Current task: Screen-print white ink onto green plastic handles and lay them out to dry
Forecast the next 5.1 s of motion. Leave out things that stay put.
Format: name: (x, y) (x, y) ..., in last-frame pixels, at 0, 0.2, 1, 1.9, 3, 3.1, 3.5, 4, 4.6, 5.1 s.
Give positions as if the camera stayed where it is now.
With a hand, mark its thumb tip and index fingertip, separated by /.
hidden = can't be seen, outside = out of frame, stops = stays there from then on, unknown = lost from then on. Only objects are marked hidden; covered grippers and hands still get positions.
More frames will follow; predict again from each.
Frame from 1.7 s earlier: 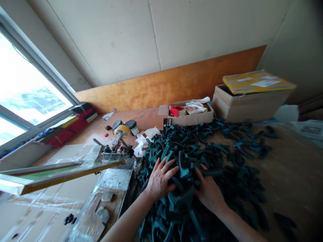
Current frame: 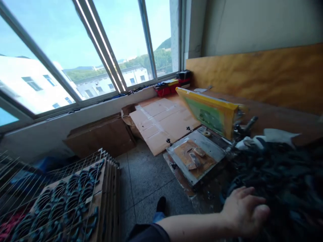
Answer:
hinged screen-printing frame: (207, 113) (207, 113) (207, 113) (189, 151) (189, 149) (189, 149) (186, 143) (206, 106) stops
small squeegee: hidden hidden hidden (183, 110) (177, 116) (175, 118) (182, 105) hidden hidden hidden
green plastic handle: hidden hidden (185, 147) hidden hidden hidden hidden (194, 148) (171, 129) (167, 130)
green plastic handle: hidden hidden hidden hidden hidden hidden hidden hidden (249, 167) (195, 149)
left hand: (268, 212)/(268, 200) (208, 180)/(214, 185) (172, 111)/(176, 113) (173, 137)/(176, 135) (173, 138)/(176, 138) (173, 138)/(176, 138) (172, 129)/(176, 132) (179, 98)/(186, 102) (173, 136)/(173, 140) (180, 112)/(183, 117)

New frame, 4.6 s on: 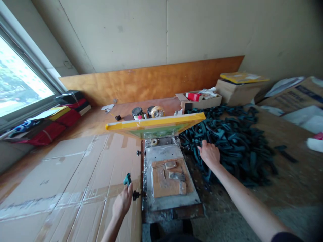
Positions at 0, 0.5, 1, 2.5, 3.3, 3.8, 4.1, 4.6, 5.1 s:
hinged screen-printing frame: (157, 126) (157, 126) (161, 175) (167, 150) (160, 125) (160, 125) (164, 134) (165, 175) (165, 175)
small squeegee: hidden hidden (154, 130) (154, 130) (154, 130) (154, 130) (154, 130) (155, 156) (156, 172)
green plastic handle: (128, 180) (123, 188) stops
green plastic handle: (199, 145) (168, 169) hidden (170, 171) (113, 194) (118, 193) stops
green plastic handle: hidden hidden hidden hidden (194, 143) (168, 172) (168, 171) hidden hidden
left hand: (138, 185)/(138, 187) (125, 151)/(130, 151) (129, 172)/(135, 169) unknown
right hand: (198, 148)/(199, 148) (178, 169)/(171, 165) unknown

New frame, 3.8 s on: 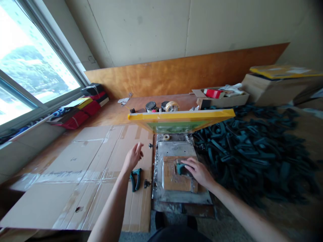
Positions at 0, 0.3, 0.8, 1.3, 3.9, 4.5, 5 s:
hinged screen-printing frame: (180, 120) (182, 129) (176, 171) (176, 171) (178, 168) (175, 170) (175, 170)
small squeegee: (176, 124) (176, 124) (173, 150) (174, 166) (179, 136) (181, 174) (181, 166)
green plastic handle: (181, 168) (180, 167) hidden hidden (123, 183) stops
left hand: (139, 144)/(143, 147) (135, 132)/(147, 136) (153, 173)/(149, 165) (152, 173)/(150, 167) (140, 157)/(148, 157) (153, 175)/(151, 169) (152, 174)/(150, 168)
right hand: (189, 165)/(183, 162) (190, 171)/(181, 168) (183, 153)/(180, 148) (186, 168)/(183, 171) unknown

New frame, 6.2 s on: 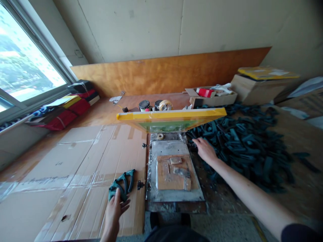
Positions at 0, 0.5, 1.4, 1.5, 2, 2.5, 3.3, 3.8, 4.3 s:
hinged screen-printing frame: (171, 120) (171, 120) (170, 171) (167, 173) (167, 170) (168, 171) (174, 122) stops
small squeegee: (168, 144) (168, 144) (168, 144) (168, 144) (172, 176) (169, 154) hidden hidden hidden
green plastic handle: (195, 143) (205, 146) hidden hidden hidden hidden (169, 163) (104, 208) (106, 200)
left hand: (122, 190)/(125, 194) (114, 186)/(116, 198) (136, 166)/(141, 163) (142, 174)/(140, 167) (144, 177)/(143, 170) (144, 176)/(141, 168) (157, 162)/(163, 166) (105, 203)/(110, 205) (113, 199)/(112, 202)
right hand: (197, 148)/(192, 145) (206, 145)/(203, 142) (191, 150)/(192, 148) (185, 147)/(186, 140) (180, 170)/(178, 175) (172, 158)/(168, 154) (174, 168)/(176, 169) (199, 143)/(204, 140) unknown

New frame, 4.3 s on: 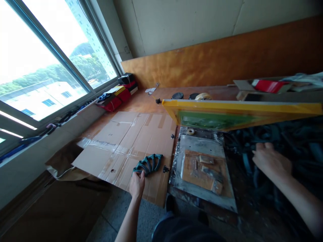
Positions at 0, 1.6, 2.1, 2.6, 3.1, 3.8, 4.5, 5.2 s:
hinged screen-printing frame: (225, 115) (225, 115) (225, 115) (206, 159) (200, 164) (199, 164) (215, 137) (213, 114)
small squeegee: hidden (212, 121) (212, 121) (212, 121) (207, 146) (202, 165) (208, 119) (208, 119)
green plastic handle: (159, 161) (152, 114) stops
green plastic handle: (153, 162) (149, 114) stops
green plastic handle: (148, 163) (146, 113) (147, 115) stops
green plastic handle: (143, 165) (142, 113) (144, 116) stops
green plastic handle: (138, 169) (139, 115) stops
green plastic handle: hidden hidden (201, 162) hidden hidden hidden (206, 165) (163, 154)
left hand: (144, 171)/(142, 173) (151, 118)/(149, 115) (162, 111)/(167, 111) (169, 143)/(174, 145) (172, 160)/(171, 155) (172, 160)/(171, 156) (164, 122)/(172, 125) (168, 158)/(169, 164)

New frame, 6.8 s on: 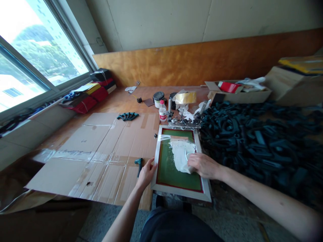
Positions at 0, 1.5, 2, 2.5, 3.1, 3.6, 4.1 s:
hinged screen-printing frame: (180, 161) (192, 113) (192, 113) (186, 157) (180, 161) (182, 161) (196, 112)
small squeegee: (190, 163) hidden hidden (186, 128) (191, 163) (183, 140) hidden
green plastic handle: hidden (145, 159) (135, 167) (135, 167) (135, 167) (135, 167) hidden
left hand: (156, 164)/(155, 159) (153, 163)/(154, 168) unknown
right hand: (192, 165)/(191, 168) (209, 169)/(200, 166) (200, 163)/(191, 157) unknown

